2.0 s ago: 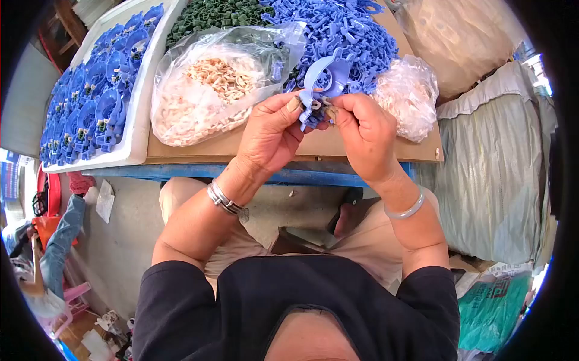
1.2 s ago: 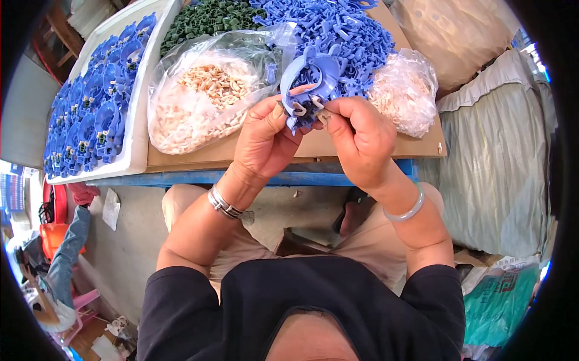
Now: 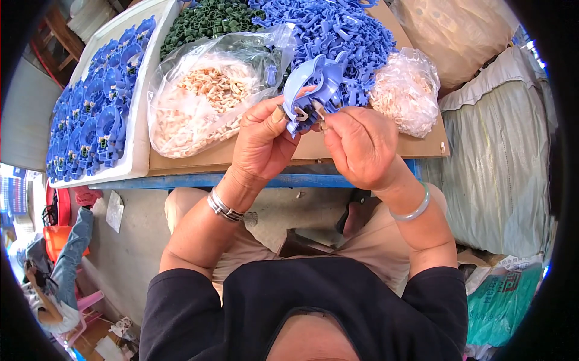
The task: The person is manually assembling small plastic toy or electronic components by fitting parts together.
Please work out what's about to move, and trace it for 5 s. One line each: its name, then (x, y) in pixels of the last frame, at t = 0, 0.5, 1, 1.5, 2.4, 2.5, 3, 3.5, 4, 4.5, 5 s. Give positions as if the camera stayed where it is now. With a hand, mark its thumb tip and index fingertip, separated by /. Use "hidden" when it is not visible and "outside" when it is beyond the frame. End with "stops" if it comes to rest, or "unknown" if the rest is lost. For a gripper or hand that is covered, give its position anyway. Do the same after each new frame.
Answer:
blue ring-shaped toy shell: (311, 90) (317, 94) (306, 89) (305, 89) (305, 87) (303, 87) (311, 86) (312, 87) (317, 90) (320, 85) (341, 90)
left hand: (280, 113)/(305, 88) (287, 117)/(305, 94) (284, 106)/(305, 96) (283, 103)/(303, 98) (278, 101)/(302, 97) (279, 102)/(302, 96) (286, 110)/(304, 90) (294, 112)/(308, 87) (298, 118)/(309, 95) (300, 104)/(303, 104) (321, 103)/(330, 103)
right hand: (334, 126)/(333, 117) (335, 125)/(335, 113) (330, 108)/(329, 102) (330, 106)/(326, 104) (338, 104)/(336, 98) (333, 109)/(333, 102) (328, 108)/(330, 106) (333, 107)/(333, 106) (330, 111)/(332, 106) (333, 106)/(323, 98) (346, 104)/(340, 100)

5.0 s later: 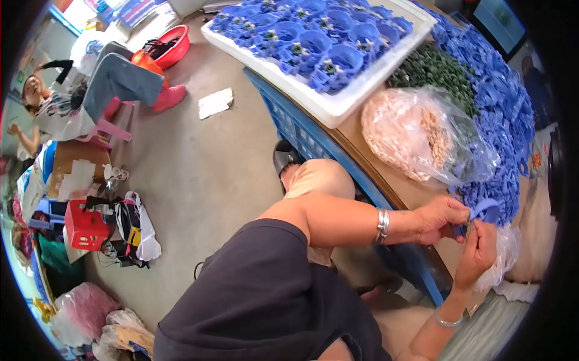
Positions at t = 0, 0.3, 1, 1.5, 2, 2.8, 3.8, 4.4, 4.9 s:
blue ring-shaped toy shell: (481, 217) (474, 204) (472, 206) (472, 200) (463, 203) (471, 211) (464, 214) (469, 212) (475, 204)
left hand: (467, 212)/(469, 217) (459, 202)/(462, 206) (461, 199)/(467, 203) (460, 198)/(469, 197) (451, 195)/(456, 202) (458, 201)/(464, 205) (458, 205)/(460, 213) (460, 203)/(465, 216) (462, 201)/(471, 200)
right hand: (475, 226)/(475, 221) (470, 217)/(472, 213) (482, 230)/(503, 219) (472, 226)/(476, 220) (473, 220)/(476, 214) (473, 219)/(500, 195) (482, 211)/(481, 201) (492, 214)/(494, 202) (474, 227)/(478, 221)

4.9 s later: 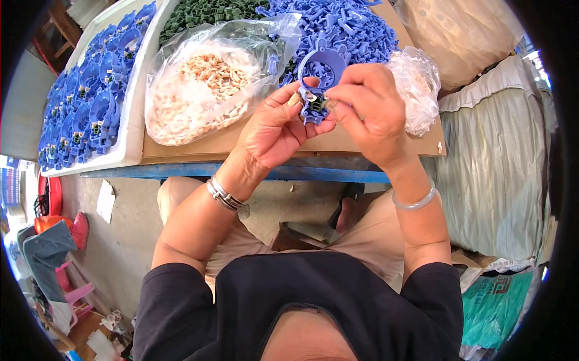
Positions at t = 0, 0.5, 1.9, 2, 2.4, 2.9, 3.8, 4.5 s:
blue ring-shaped toy shell: (319, 81) (329, 77) (314, 76) (312, 75) (314, 73) (309, 70) (323, 78) (265, 67)
left hand: (300, 94)/(317, 81) (313, 105)/(306, 74) (294, 85)/(310, 79) (295, 86)/(310, 79) (298, 89)/(308, 71) (300, 90)/(308, 68) (310, 99)/(318, 74) (237, 74)/(259, 72)
right hand: (344, 102)/(338, 93) (330, 100)/(325, 92) (327, 90)/(334, 54) (328, 89)/(334, 55) (332, 86)/(329, 87) (332, 88)/(329, 90) (334, 100)/(330, 95) (327, 90)/(324, 80)

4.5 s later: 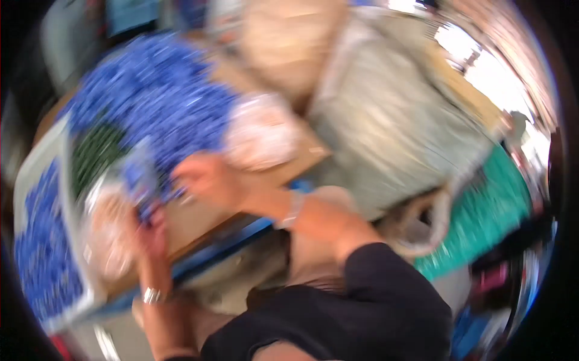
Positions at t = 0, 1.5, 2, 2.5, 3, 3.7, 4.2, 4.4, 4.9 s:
blue ring-shaped toy shell: (143, 188) (156, 189) (153, 193) (153, 195) (154, 194) (173, 185) (139, 180) (142, 179) (154, 184)
left hand: (128, 204)/(142, 194) (140, 207)/(152, 196) (153, 208)/(151, 193) (157, 209)/(141, 190) (160, 208)/(148, 190) (180, 196)/(167, 176) (139, 183)/(145, 182) (125, 185)/(142, 182) (143, 186)/(155, 183)
right hand: (185, 185)/(179, 179) (171, 201)/(166, 192) (166, 202)/(166, 193) (171, 202)/(166, 193) (173, 201)/(170, 195) (182, 186)/(176, 181) (184, 162)/(177, 149) (181, 169)/(173, 156) (170, 186)/(162, 183)

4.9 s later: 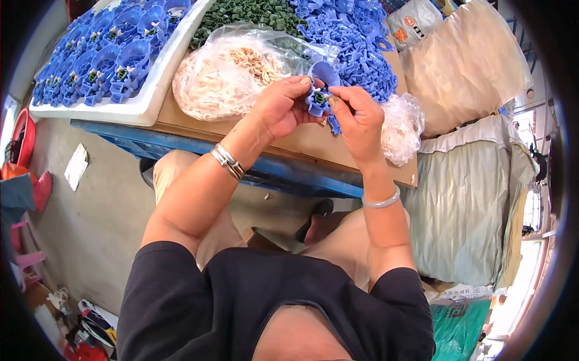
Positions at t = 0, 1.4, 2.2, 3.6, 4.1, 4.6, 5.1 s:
blue ring-shaped toy shell: (322, 86) (335, 106) (317, 84) (319, 91) (330, 99) (338, 102) (337, 110)
small blue toy arm piece: hidden hidden hidden hidden (343, 114) (358, 113) (354, 131)
left hand: (306, 77)/(319, 85) (320, 96)/(333, 101) (299, 80)/(315, 82) (301, 85)/(316, 90) (315, 94)/(329, 96) (318, 95)/(331, 94) (319, 97)/(333, 100)
right hand: (338, 100)/(335, 92) (298, 13)/(298, 6) (356, 30)/(355, 21) (356, 104)/(354, 95) (351, 118)/(347, 108) (360, 117)/(358, 106) (366, 115)/(355, 109)

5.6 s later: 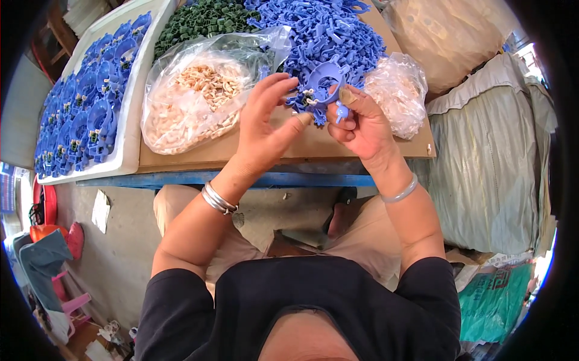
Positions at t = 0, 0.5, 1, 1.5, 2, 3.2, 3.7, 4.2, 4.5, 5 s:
blue ring-shaped toy shell: (322, 88) (305, 87) (306, 88) (312, 92) (309, 88) (317, 86) (319, 89) (305, 82) (286, 82) (287, 85)
small blue toy arm piece: (341, 112) (343, 105) (321, 111) (324, 113) (322, 106) (331, 101) (324, 103) (316, 104) (303, 90) (303, 92)
left hand: (304, 114)/(295, 81) (292, 101)/(299, 87) (286, 99)/(297, 86) (296, 106)/(301, 92) (291, 104)/(296, 87) (300, 114)/(302, 90) (302, 121)/(302, 96) (288, 103)/(292, 85) (274, 95)/(279, 83) (274, 95)/(281, 85)
right hand: (346, 92)/(333, 90) (352, 94)/(336, 90) (336, 114)/(333, 102) (333, 117)/(324, 98) (327, 115)/(326, 86) (331, 110)/(340, 66) (327, 102)/(326, 103) (329, 96)/(324, 105) (334, 107)/(330, 105) (331, 117)/(329, 108)

